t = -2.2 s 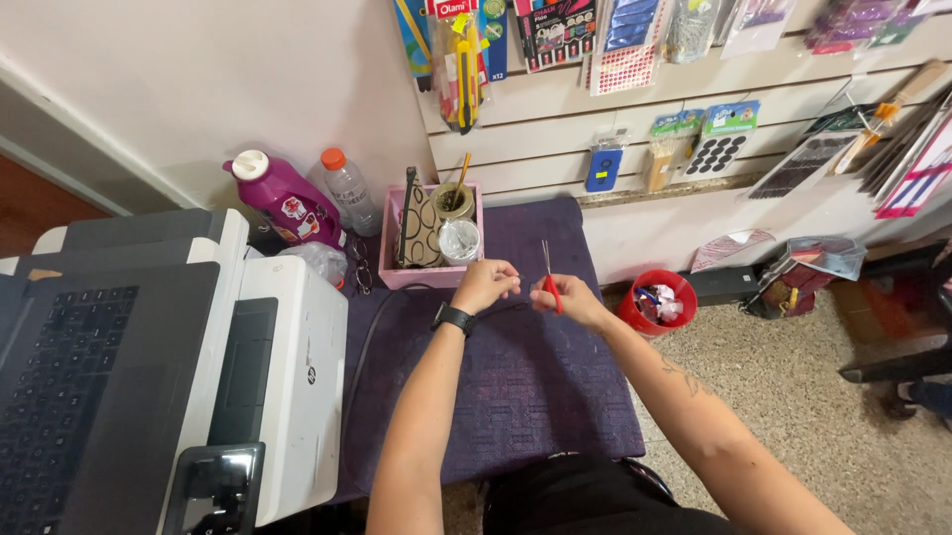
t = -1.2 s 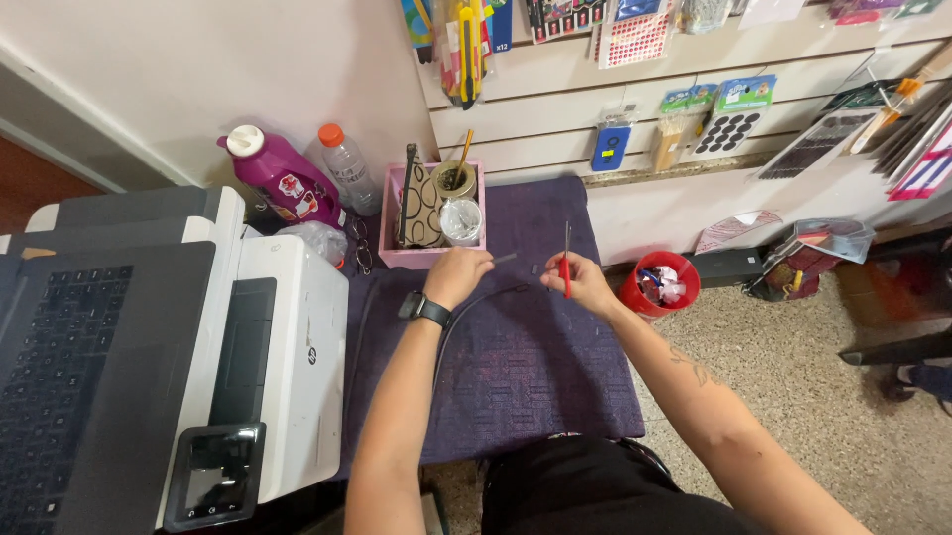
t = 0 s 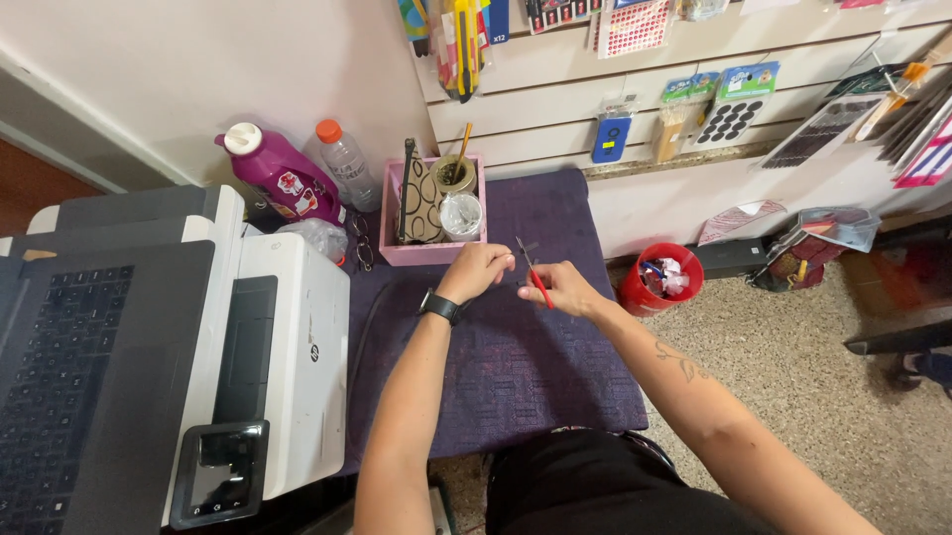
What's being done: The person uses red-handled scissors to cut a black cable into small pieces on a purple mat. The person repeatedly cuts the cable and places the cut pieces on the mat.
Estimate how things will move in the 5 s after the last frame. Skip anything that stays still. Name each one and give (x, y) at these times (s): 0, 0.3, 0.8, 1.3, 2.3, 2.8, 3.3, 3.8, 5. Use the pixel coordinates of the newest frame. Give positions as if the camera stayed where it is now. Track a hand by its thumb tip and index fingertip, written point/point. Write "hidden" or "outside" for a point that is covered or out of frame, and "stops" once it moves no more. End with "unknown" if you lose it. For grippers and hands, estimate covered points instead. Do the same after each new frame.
red-handled scissors: (537, 279) (537, 280) (538, 292) (542, 302) (553, 283) (565, 268) (591, 272) (536, 275) (533, 270)
black cable: (361, 330) (362, 331) (361, 335) (361, 335) (363, 340) (363, 350) (367, 345) (365, 356) (364, 357)
left hand: (509, 258)/(511, 273) (510, 259)/(512, 273) (514, 269)/(516, 283) (520, 280)/(524, 292) (506, 254)/(510, 266) (543, 258)/(540, 251) (536, 264)/(524, 243) (511, 251)/(516, 249) (512, 247)/(516, 248)
right hand: (516, 295)/(533, 295) (517, 293)/(534, 294) (517, 302)/(535, 309) (521, 309)/(540, 321) (548, 265)/(536, 303) (574, 250)/(548, 292) (596, 259)/(573, 293) (517, 296)/(529, 290) (512, 287)/(530, 287)

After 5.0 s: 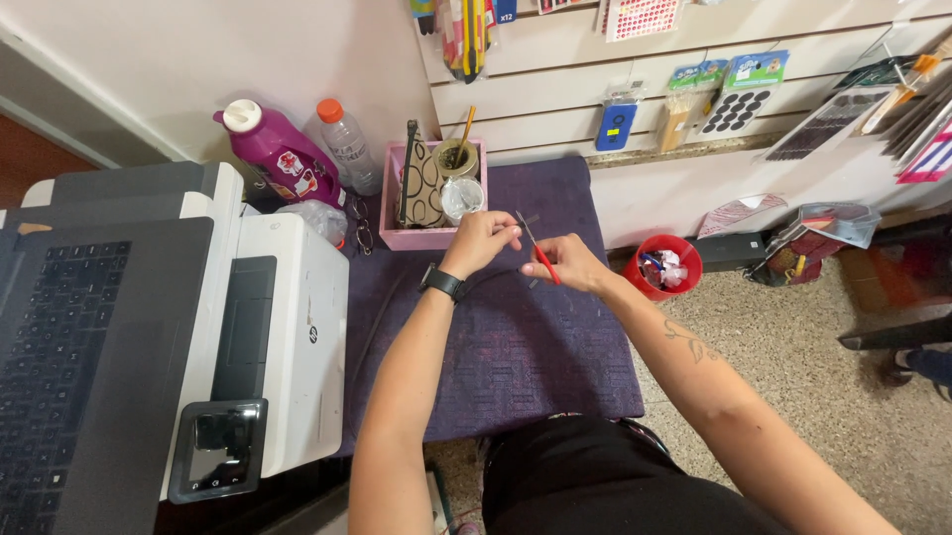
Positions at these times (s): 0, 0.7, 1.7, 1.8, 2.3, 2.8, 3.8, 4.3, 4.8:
red-handled scissors: (540, 254) (540, 252) (543, 252) (543, 251) (545, 254) (610, 288) (569, 248) (559, 268) (553, 256)
black cable: (367, 339) (443, 332) (446, 330) (446, 329) (445, 329) (366, 337) (443, 356) stops
left hand: (518, 230)/(523, 232) (519, 226)/(527, 191) (522, 231)/(544, 210) (521, 232)/(543, 212) (523, 232)/(544, 212) (532, 280)/(548, 251) (519, 239)/(530, 217) (522, 239)/(553, 214) (525, 238)/(556, 210)
right hand: (518, 271)/(536, 272) (517, 270)/(538, 271) (520, 267)/(540, 270) (521, 269)/(540, 272) (527, 275)/(544, 279) (587, 300)/(590, 296) (549, 267)/(550, 268) (541, 291)/(556, 293) (534, 277)/(549, 280)

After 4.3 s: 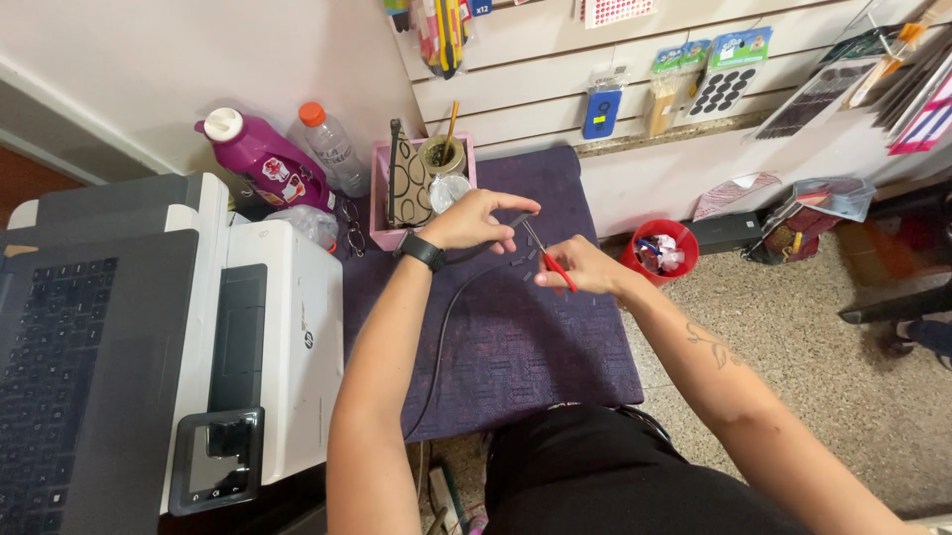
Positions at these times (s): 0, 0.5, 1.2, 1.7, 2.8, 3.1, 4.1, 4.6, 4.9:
red-handled scissors: (549, 260) (543, 248) (539, 239) (539, 233) (540, 229) (541, 229) (612, 244) (563, 248) (547, 237)
black cable: (440, 354) (441, 351) (441, 341) (438, 338) (432, 344) (432, 345) (364, 339) (437, 354) (433, 365)
left hand: (510, 233)/(540, 206) (513, 232)/(543, 201) (511, 224)/(540, 195) (509, 223)/(539, 188) (507, 215)/(536, 181) (506, 216)/(535, 181) (517, 252)/(525, 232) (492, 185)/(509, 189) (492, 202)/(520, 162)
right hand: (532, 284)/(548, 285) (525, 270)/(540, 272) (520, 263)/(529, 247) (522, 257)/(531, 247) (520, 249)/(535, 246) (521, 252)/(538, 249) (589, 252)/(601, 263) (547, 269)/(559, 271) (529, 261)/(539, 258)

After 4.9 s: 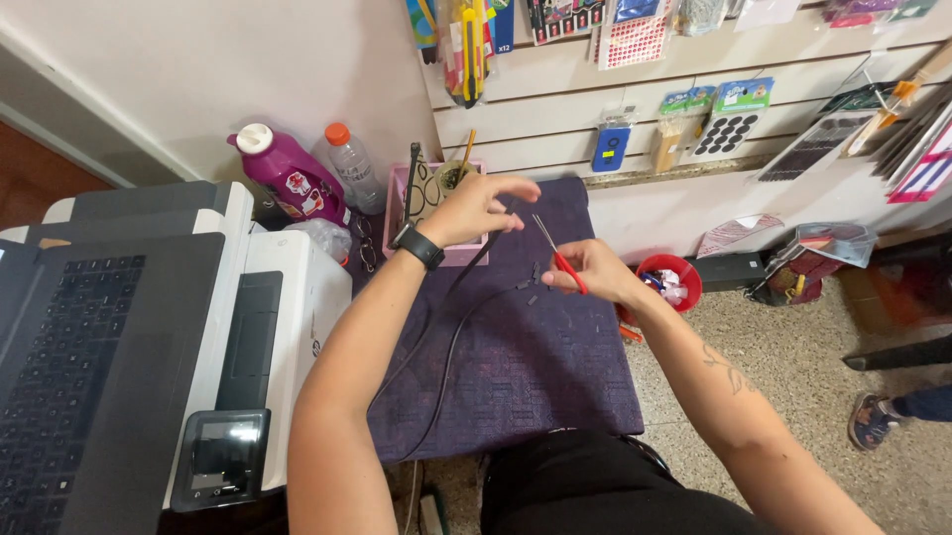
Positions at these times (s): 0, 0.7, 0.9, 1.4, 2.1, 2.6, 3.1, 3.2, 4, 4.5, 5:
red-handled scissors: (561, 260) (563, 237) (569, 238) (574, 255) (574, 256) (585, 270) (640, 288) (640, 288) (566, 274) (563, 258) (563, 257)
black cable: (445, 377) (461, 379) (462, 380) (463, 376) (464, 371) (466, 373) (495, 313) (493, 316) (458, 386) stops
left hand: (510, 223)/(539, 187) (567, 220)/(581, 185) (555, 234)/(578, 196) (543, 243)/(574, 206) (540, 243)/(573, 211) (539, 251)/(569, 220) (524, 287)/(540, 268) (524, 286)/(540, 262) (516, 237)/(532, 220) (525, 249)/(548, 221) (527, 250)/(550, 221)
right hand: (542, 282)/(552, 280) (520, 246)/(527, 240) (543, 245)/(537, 240) (555, 285)/(570, 271) (558, 279)/(577, 274) (574, 296)/(590, 289) (622, 303)/(628, 311) (621, 303)/(628, 311) (552, 302)/(566, 292) (553, 286)/(570, 277) (552, 284)/(573, 277)

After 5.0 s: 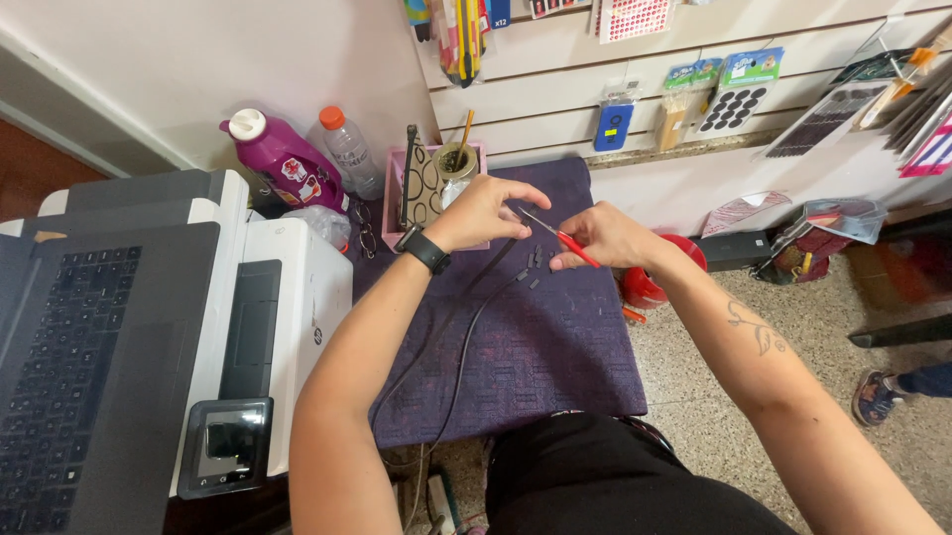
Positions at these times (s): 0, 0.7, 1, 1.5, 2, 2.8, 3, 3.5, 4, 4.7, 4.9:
red-handled scissors: (565, 239) (587, 239) (644, 241) (670, 243) (588, 273) (564, 251) (565, 251) (564, 248) (565, 248) (661, 251) (659, 249)
black cable: (460, 367) (462, 366) (465, 354) (489, 305) (460, 364) (460, 369) (460, 368) (460, 367) (459, 367) (485, 311) (466, 357)
left hand: (528, 233)/(551, 203) (518, 234)/(542, 203) (538, 262)/(555, 246) (537, 261)/(545, 255) (511, 233)/(525, 215) (529, 249)/(552, 213) (529, 247)/(554, 212) (528, 245)/(552, 208) (528, 242)/(553, 204) (533, 270)/(551, 243) (523, 266)/(532, 259)
right hand: (554, 268)/(575, 260) (573, 267)/(585, 260) (617, 262)/(627, 270) (647, 260)/(650, 269) (573, 299)/(584, 293) (555, 279)/(569, 270) (554, 278)/(571, 270) (554, 276)/(574, 267) (553, 278)/(571, 269) (637, 273)/(640, 277) (633, 274)/(637, 278)

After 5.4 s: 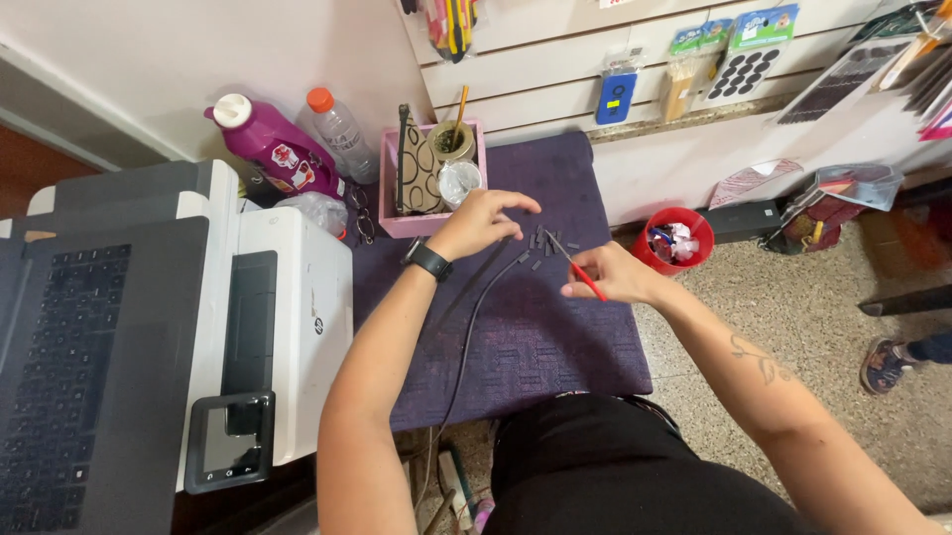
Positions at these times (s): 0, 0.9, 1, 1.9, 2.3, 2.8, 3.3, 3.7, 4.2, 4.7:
red-handled scissors: (579, 272) (559, 248) (559, 248) (630, 230) (670, 231) (623, 251) (561, 264) (555, 256) stops
left hand: (513, 227)/(540, 206) (526, 241)/(552, 208) (525, 241)/(551, 208) (534, 255)/(552, 232) (533, 246)/(549, 223) (510, 239)/(526, 208) (513, 234)/(538, 218) (522, 245)/(540, 215) stops
right hand: (564, 295)/(574, 288) (552, 276)/(569, 270) (552, 277)/(569, 270) (606, 261)/(614, 260) (643, 251)/(647, 254) (602, 275)/(609, 274) (551, 290)/(563, 281) (545, 281)/(561, 275) stops

